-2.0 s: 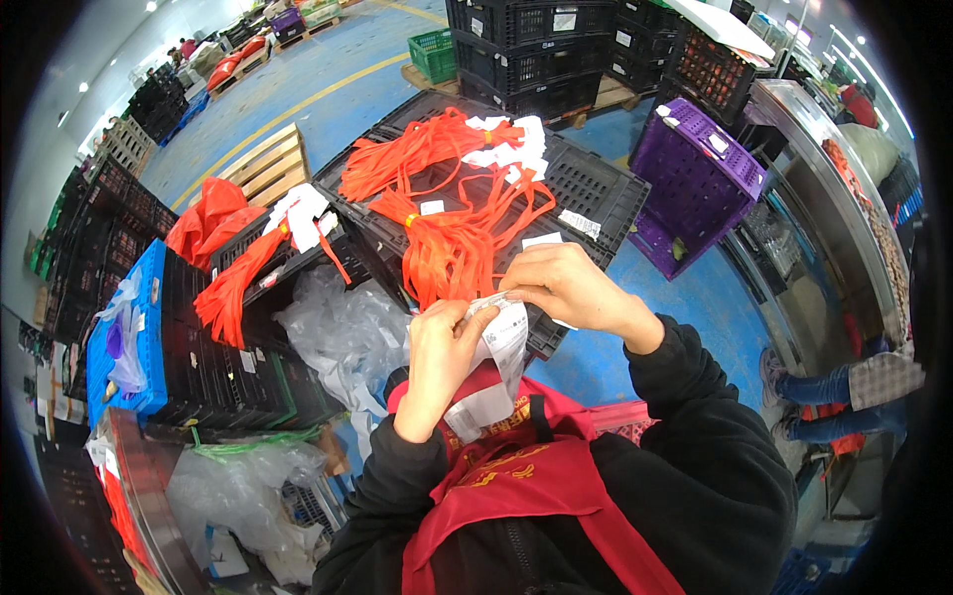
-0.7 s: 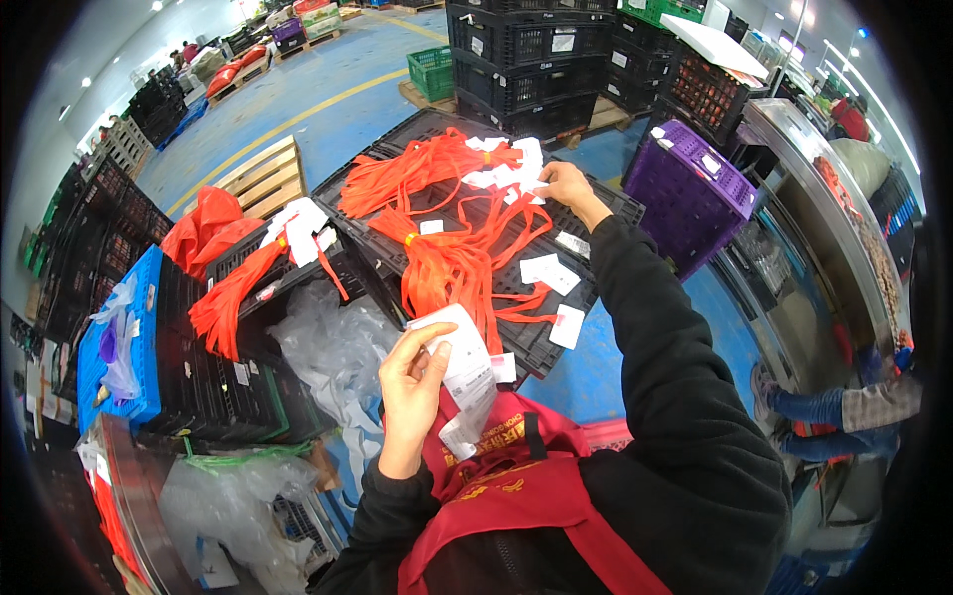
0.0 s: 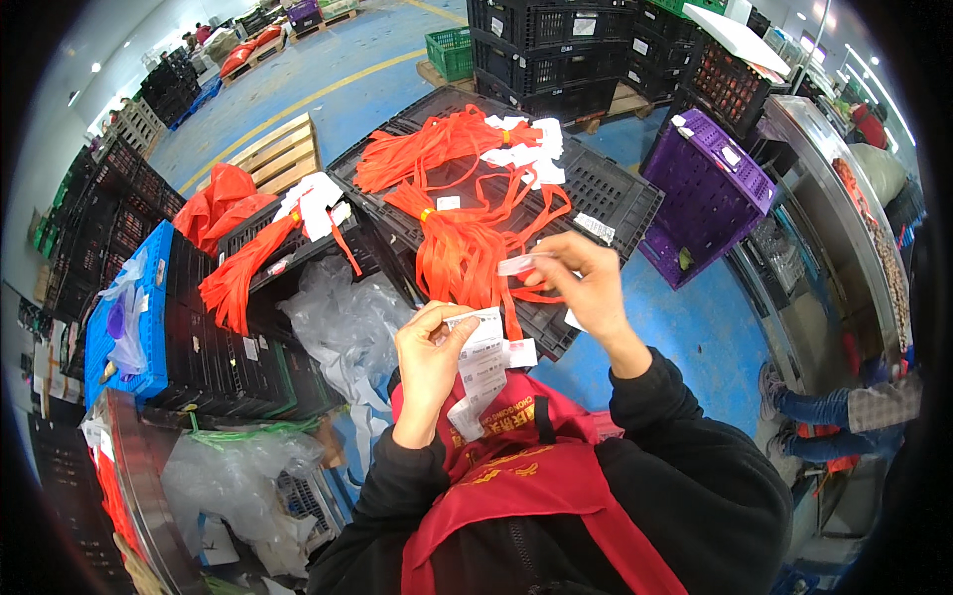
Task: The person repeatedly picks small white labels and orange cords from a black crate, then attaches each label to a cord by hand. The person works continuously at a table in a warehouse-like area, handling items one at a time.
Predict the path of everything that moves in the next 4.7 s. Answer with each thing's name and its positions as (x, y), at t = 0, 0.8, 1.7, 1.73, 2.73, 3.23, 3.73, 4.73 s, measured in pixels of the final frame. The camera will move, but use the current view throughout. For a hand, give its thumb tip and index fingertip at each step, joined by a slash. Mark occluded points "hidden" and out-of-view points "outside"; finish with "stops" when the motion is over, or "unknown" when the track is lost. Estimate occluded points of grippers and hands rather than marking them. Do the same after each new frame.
strip of white printed labels: (479, 354) (495, 348) (471, 343) (470, 342) (494, 346) (491, 338) (479, 333) (473, 342)
left hand: (474, 322)/(471, 314) (481, 313)/(475, 322) (460, 332)/(460, 316) (461, 331)/(460, 312) (484, 315)/(480, 319) (479, 311)/(473, 322) (445, 308)/(456, 313) (461, 326)/(464, 298)
right hand: (538, 259)/(531, 252) (508, 305)/(501, 298) (556, 173)/(565, 164) (561, 172)/(569, 162) (508, 287)/(500, 279) (505, 301)/(496, 292) (537, 259)/(535, 253) (569, 179)/(578, 165)

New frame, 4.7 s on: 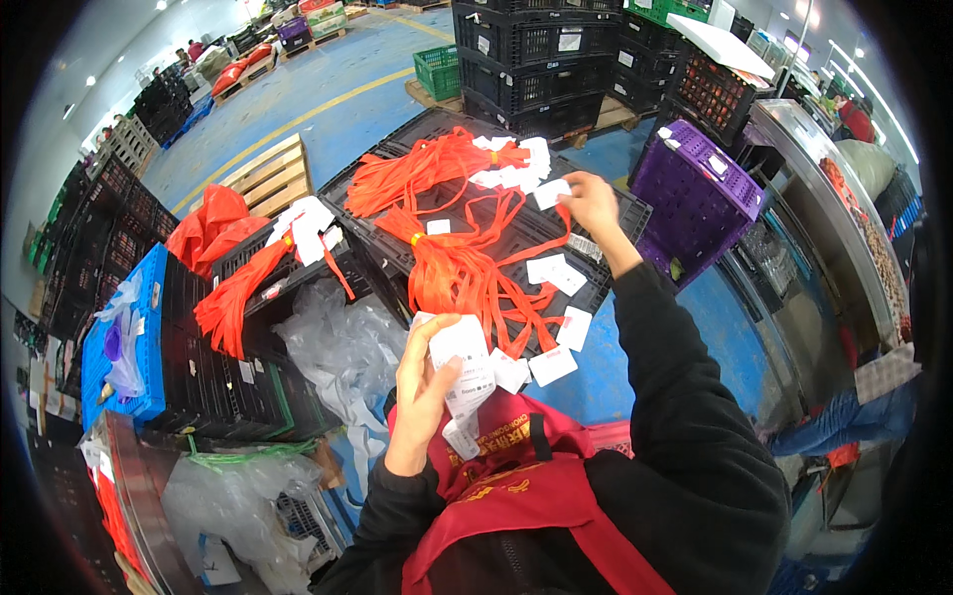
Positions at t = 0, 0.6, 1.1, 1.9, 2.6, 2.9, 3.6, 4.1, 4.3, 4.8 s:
strip of white printed labels: (466, 364) (490, 366) (491, 356) (446, 353) (454, 359) (463, 363) (473, 369) (476, 371) (474, 372) (485, 369)
left hand: (453, 349)/(456, 322) (479, 348)/(474, 341) (481, 339)/(475, 330) (414, 336)/(393, 305) (439, 358)/(439, 339) (454, 364)/(448, 334) (464, 355)/(459, 335) (469, 356)/(464, 336) (464, 350)/(463, 336) (470, 348)/(466, 346)
right hand: (557, 198)/(566, 183) (513, 303)/(502, 295) (510, 325)/(496, 318) (521, 376)/(520, 364) (501, 178)/(514, 166) (532, 154)/(540, 158) (531, 293)/(513, 287) (507, 302)/(498, 298) (506, 305)/(497, 298) (493, 333)/(484, 326)

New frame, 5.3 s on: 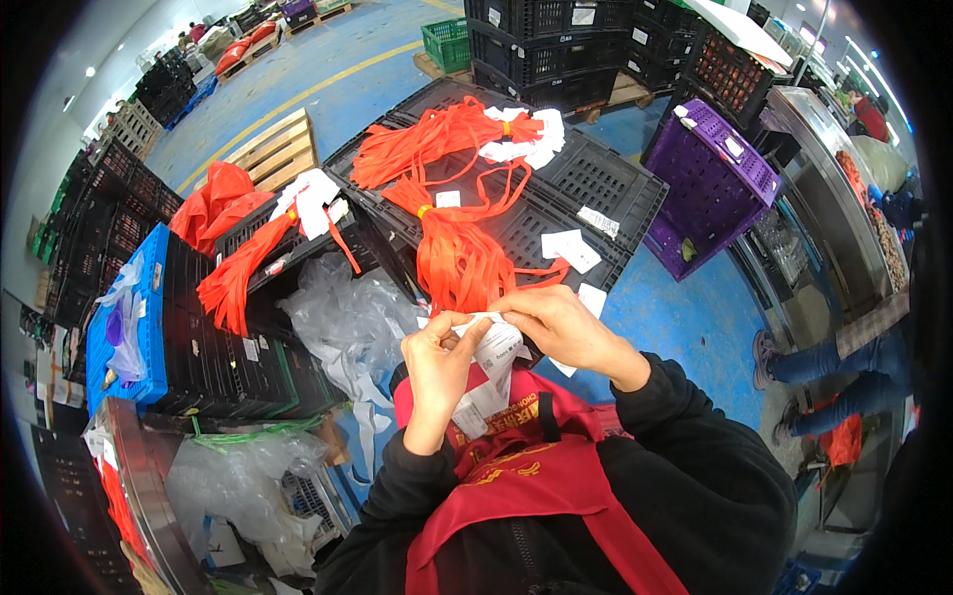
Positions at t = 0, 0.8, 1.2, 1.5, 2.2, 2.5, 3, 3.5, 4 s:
strip of white printed labels: (497, 350) (461, 339) (496, 343) (486, 330) (493, 336) (494, 336) (493, 331) (475, 336) (475, 330)
left hand: (478, 322)/(473, 323) (448, 335)/(436, 305) (489, 342)/(496, 324) (482, 329)/(464, 286) (483, 319)/(479, 317) (483, 316)/(479, 316) (456, 308)/(473, 313) (447, 316)/(444, 301) (474, 326)/(450, 285)
right hand: (504, 319)/(494, 311) (562, 263)/(555, 265) (518, 145)/(528, 133) (556, 140)/(558, 133) (516, 300)/(501, 291) (515, 304)/(502, 295) (536, 273)/(532, 266) (547, 194)/(562, 197) (557, 145)/(564, 140)

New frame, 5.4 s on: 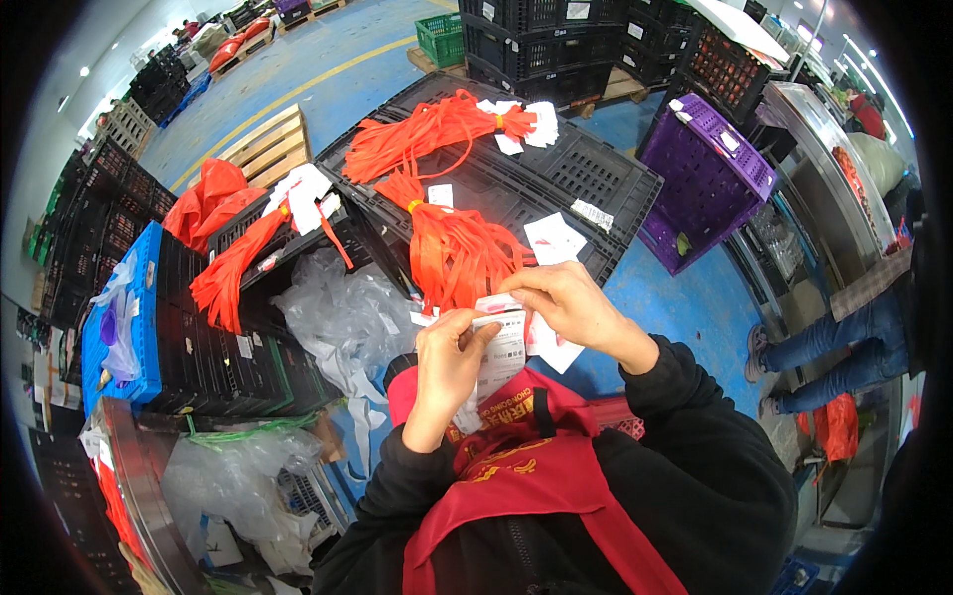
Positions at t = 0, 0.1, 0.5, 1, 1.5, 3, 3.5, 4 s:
strip of white printed labels: (502, 347) (503, 345) (504, 343) (453, 349) (462, 337) (481, 350) (485, 351) (448, 384)
left hand: (495, 324)/(484, 324) (494, 325)/(481, 332) (494, 323)/(471, 340) (422, 308)/(429, 316) (442, 320)/(431, 289) (475, 315)/(473, 312) (468, 313)/(469, 313) (385, 337)/(431, 357)
right hand: (514, 299)/(505, 292) (514, 300)/(501, 292) (521, 312)/(506, 304) (532, 334)/(527, 321) (557, 249)/(561, 237) (493, 309)/(478, 308) (492, 311)/(490, 307) (529, 223)/(528, 199)

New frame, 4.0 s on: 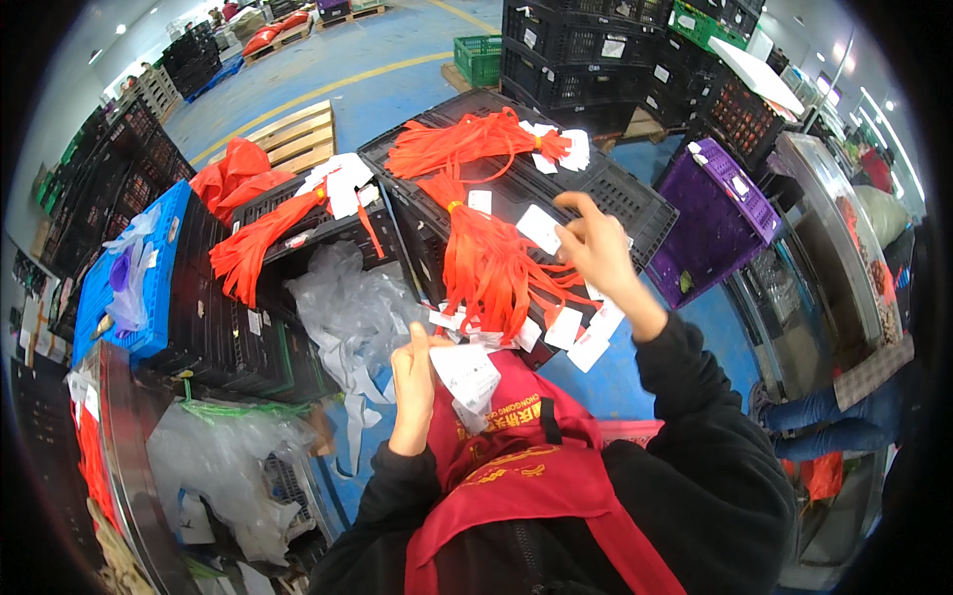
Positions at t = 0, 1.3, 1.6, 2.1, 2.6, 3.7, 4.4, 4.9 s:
strip of white printed labels: (466, 378) (497, 411) (479, 409) (461, 404) (432, 466) (375, 501) stops
bundle of orange cords with loose white tags: (488, 260) (446, 206) (334, 235) (61, 224) (90, 471) stops
small bunch of loose orange cords: hidden hidden hidden hidden (282, 395) (475, 374) (468, 377) (414, 469)
left hand: (412, 324)/(452, 351) (470, 398)/(483, 404) (463, 404)/(476, 416) (451, 409)/(463, 418) (419, 476)/(427, 480) stops

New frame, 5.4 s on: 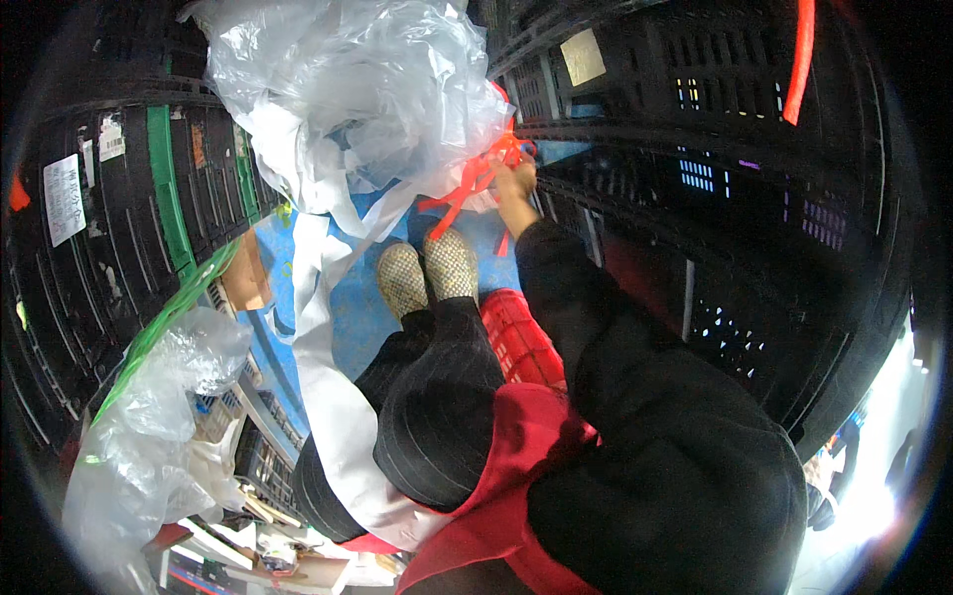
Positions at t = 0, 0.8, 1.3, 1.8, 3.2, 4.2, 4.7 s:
strip of white printed labels: (381, 506) (416, 489) (514, 470) (511, 459) (506, 451) (503, 445) (532, 437)
small bunch of loose orange cords: (484, 173) (549, 198) hidden hidden hidden hidden hidden
piece of white backing paper: (447, 201) (440, 231) (634, 401) hidden hidden hidden hidden
left hand: (461, 468)/(458, 479) (473, 468)/(468, 480) (490, 464)/(483, 478) (486, 461)/(478, 461) (490, 454)/(481, 453) (501, 452)/(483, 451) (517, 439)/(497, 451)
right hand: (495, 152)/(501, 153) (545, 193)/(541, 183) unknown

